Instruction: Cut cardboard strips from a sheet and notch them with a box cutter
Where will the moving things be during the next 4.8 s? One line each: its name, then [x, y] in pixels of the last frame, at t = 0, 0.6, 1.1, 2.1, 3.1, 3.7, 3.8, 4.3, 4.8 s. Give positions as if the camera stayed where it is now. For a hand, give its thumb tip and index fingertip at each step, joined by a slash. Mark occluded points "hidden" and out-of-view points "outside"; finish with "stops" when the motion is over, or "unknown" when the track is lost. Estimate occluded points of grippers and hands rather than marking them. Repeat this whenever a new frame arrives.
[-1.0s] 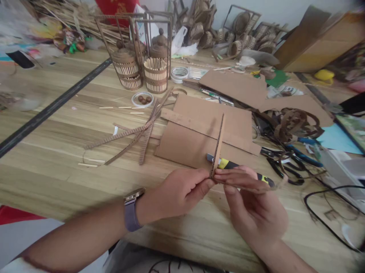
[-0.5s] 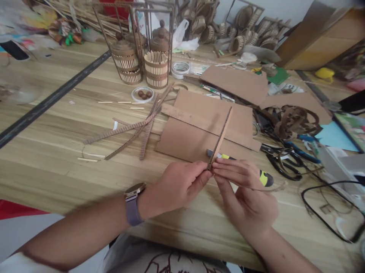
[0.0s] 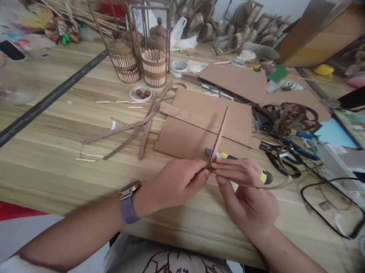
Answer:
left hand: [209, 171]/[200, 183] [209, 170]/[201, 186] [212, 175]/[202, 184] [209, 173]/[200, 186] [208, 174]/[200, 187] [212, 171]/[199, 186] [212, 173]/[199, 186] [213, 177]/[202, 187] [212, 171]/[203, 178]
right hand: [217, 175]/[214, 175] [218, 174]/[218, 176] [227, 174]/[228, 175] [220, 177]/[220, 177] [218, 175]/[222, 178] [213, 176]/[215, 177] [214, 174]/[215, 178] [222, 176]/[226, 179] [218, 173]/[217, 180]

